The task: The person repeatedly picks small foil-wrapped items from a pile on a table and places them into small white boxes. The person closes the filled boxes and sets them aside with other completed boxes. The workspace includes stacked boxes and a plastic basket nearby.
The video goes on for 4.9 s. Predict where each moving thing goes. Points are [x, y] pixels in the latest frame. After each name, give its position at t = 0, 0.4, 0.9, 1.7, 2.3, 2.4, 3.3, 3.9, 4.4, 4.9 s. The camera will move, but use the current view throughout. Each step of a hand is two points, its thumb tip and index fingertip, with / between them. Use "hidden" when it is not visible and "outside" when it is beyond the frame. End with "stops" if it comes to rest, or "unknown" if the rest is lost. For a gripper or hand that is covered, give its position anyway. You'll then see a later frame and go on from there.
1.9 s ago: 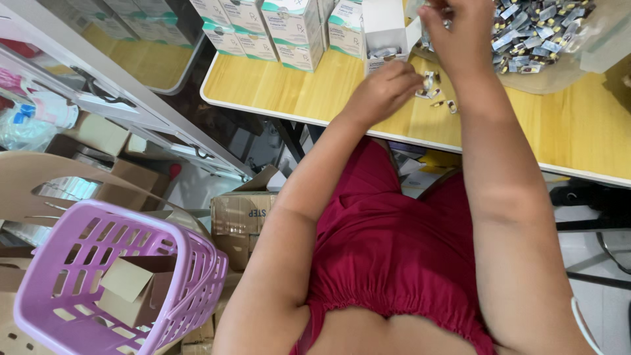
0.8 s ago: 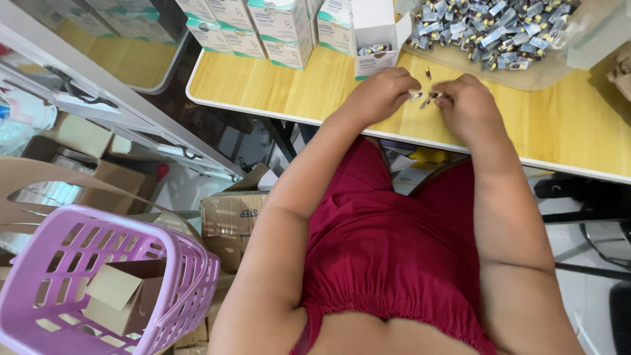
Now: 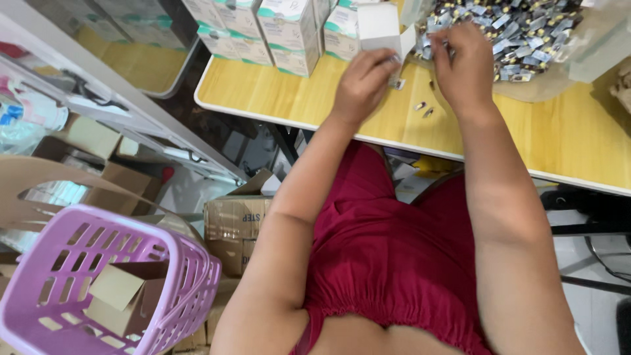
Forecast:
handful of foil-wrapped capsules: hidden hidden hidden hidden hidden hidden [505, 43] [430, 88] [424, 109] [424, 109]
left hand: [386, 72]/[394, 62] [402, 57]/[410, 41] [408, 102]/[406, 104] [391, 53]/[403, 41] [412, 96]/[419, 90] [413, 99]/[418, 95] [417, 105]/[421, 103] [416, 105]/[422, 93] [417, 95]/[423, 86] [378, 46]/[389, 23]
right hand: [437, 41]/[435, 40] [436, 87]/[436, 82] [426, 43]/[428, 39] [425, 123]/[424, 110] [440, 97]/[442, 91] [444, 70]/[451, 65] [464, 53]/[497, 24] [423, 89]/[421, 68] [437, 79]/[435, 75] [433, 86]/[432, 80]

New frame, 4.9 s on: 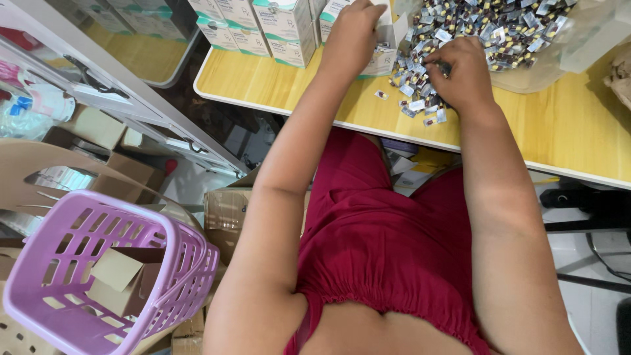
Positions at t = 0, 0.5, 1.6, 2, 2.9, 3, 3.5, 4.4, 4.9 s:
left hand: [375, 27]/[386, 3] [394, 99]/[391, 96] [401, 90]/[405, 87] [396, 90]/[408, 85] [385, 54]/[393, 42] [377, 47]/[389, 27] [379, 42]/[381, 31] [395, 78]/[404, 76] [401, 74]/[410, 66]
right hand: [430, 69]/[429, 63] [428, 58]/[429, 52] [432, 43]/[433, 35] [398, 8]/outside [410, 69]/[413, 63] [412, 64]/[415, 59] [425, 46]/[427, 43] [419, 83]/[418, 71] [432, 50]/[432, 45]

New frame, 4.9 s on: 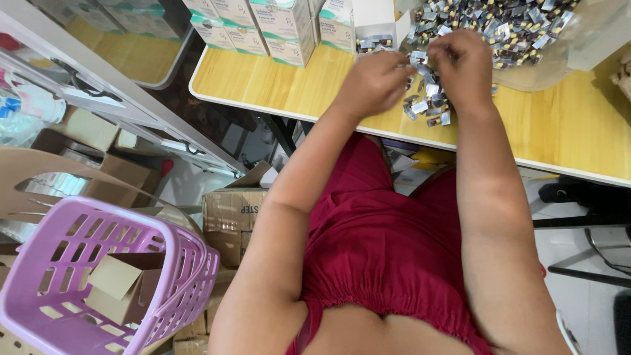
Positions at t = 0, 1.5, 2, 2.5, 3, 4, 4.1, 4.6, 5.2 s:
left hand: [403, 76]/[412, 68] [403, 91]/[410, 89] [402, 91]/[405, 89] [381, 42]/[387, 37] [424, 79]/[429, 61] [409, 117]/[405, 91] [408, 116]/[407, 92] [405, 88]/[405, 79] [371, 52]/[376, 39]
right hand: [433, 52]/[433, 47] [430, 72]/[431, 62] [438, 63]/[439, 51] [442, 66]/[437, 53] [429, 73]/[426, 64] [423, 52]/[420, 37] [424, 77]/[425, 55] [427, 58]/[429, 50] [427, 60]/[431, 52]

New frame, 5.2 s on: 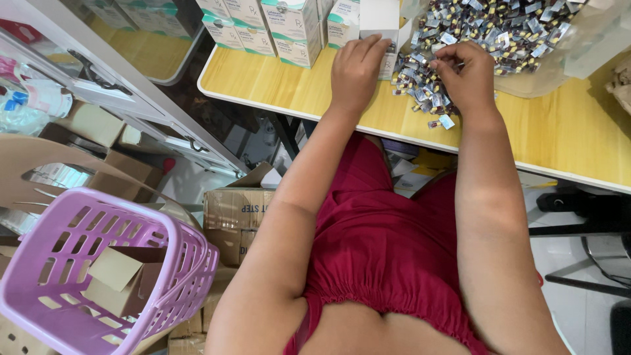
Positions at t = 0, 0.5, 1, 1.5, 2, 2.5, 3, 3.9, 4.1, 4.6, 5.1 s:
open white medicine box: [380, 46] [380, 45] [383, 49] [378, 48] [378, 48] [378, 48] [378, 48] [382, 48] [381, 48] [367, 38] [369, 46]
handful of foil-wrapped capsules: [422, 88] [422, 88] [422, 88] [430, 89] [414, 86] [414, 86] [414, 86] [414, 86] [414, 86] [404, 89] [409, 87]
left hand: [379, 53]/[384, 40] [384, 61]/[363, 30] [389, 67]/[373, 34] [406, 102]/[416, 84] [411, 100]/[414, 92] [404, 97]/[408, 90] [376, 51]/[383, 28] [392, 71]/[361, 30] [391, 70]/[359, 29] [381, 57]/[344, 25] [389, 66]/[371, 41]
right hand: [433, 63]/[438, 56] [430, 65]/[434, 58] [398, 42]/[401, 34] [438, 109]/[459, 86] [428, 101]/[434, 87] [441, 71]/[443, 64] [437, 73]/[439, 68] [401, 26]/[403, 14] [409, 19]/[410, 10] [396, 70]/[390, 56] [418, 60]/[407, 53]

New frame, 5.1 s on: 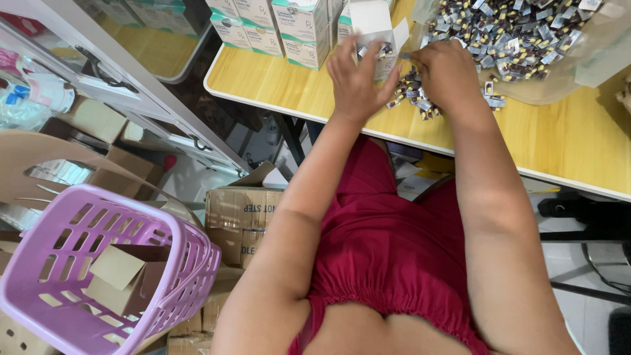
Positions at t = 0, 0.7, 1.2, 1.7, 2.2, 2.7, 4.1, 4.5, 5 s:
left hand: [395, 68]/[377, 43] [398, 94]/[400, 85] [400, 108]/[403, 85] [395, 91]/[399, 87] [377, 38]/[384, 29] [411, 77]/[413, 64] [379, 48]/[373, 24] [382, 69]/[368, 37] [387, 94]/[394, 83]
right hand: [424, 63]/[413, 55] [414, 90]/[420, 70] [419, 79]/[423, 70] [419, 79]/[424, 70] [419, 77]/[426, 67] [411, 83]/[413, 73] [417, 79]/[419, 68] [410, 85]/[413, 77] [417, 71]/[417, 66]

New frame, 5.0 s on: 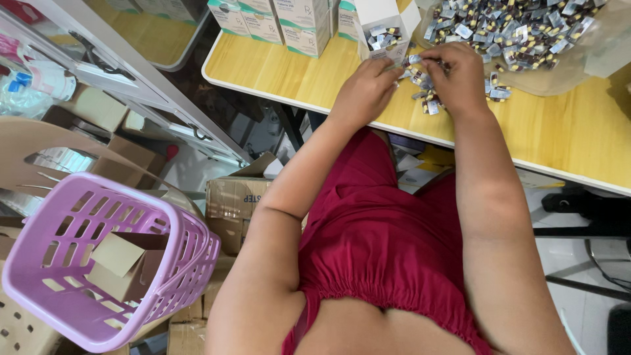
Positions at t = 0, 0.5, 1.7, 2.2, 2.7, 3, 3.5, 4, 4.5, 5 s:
handful of foil-wrapped capsules: [422, 84] [422, 84] [422, 84] [422, 84] [422, 84] [435, 83] [447, 82] [434, 80] [425, 78] [425, 78]
left hand: [393, 85]/[401, 74] [398, 93]/[402, 88] [393, 84]/[402, 81] [386, 28]/[394, 24] [374, 43]/[376, 34] [373, 49]/[376, 41] [406, 80]/[411, 68] [414, 100]/[422, 79] [409, 86]/[412, 84] [382, 41]/[388, 35]
right hand: [425, 62]/[425, 56] [402, 28]/[402, 18] [418, 63]/[419, 58] [418, 63]/[419, 58] [424, 36]/[423, 29] [390, 40]/[386, 30] [496, 75]/[490, 70] [440, 87]/[448, 68] [448, 75]/[449, 56] [434, 81]/[437, 71]

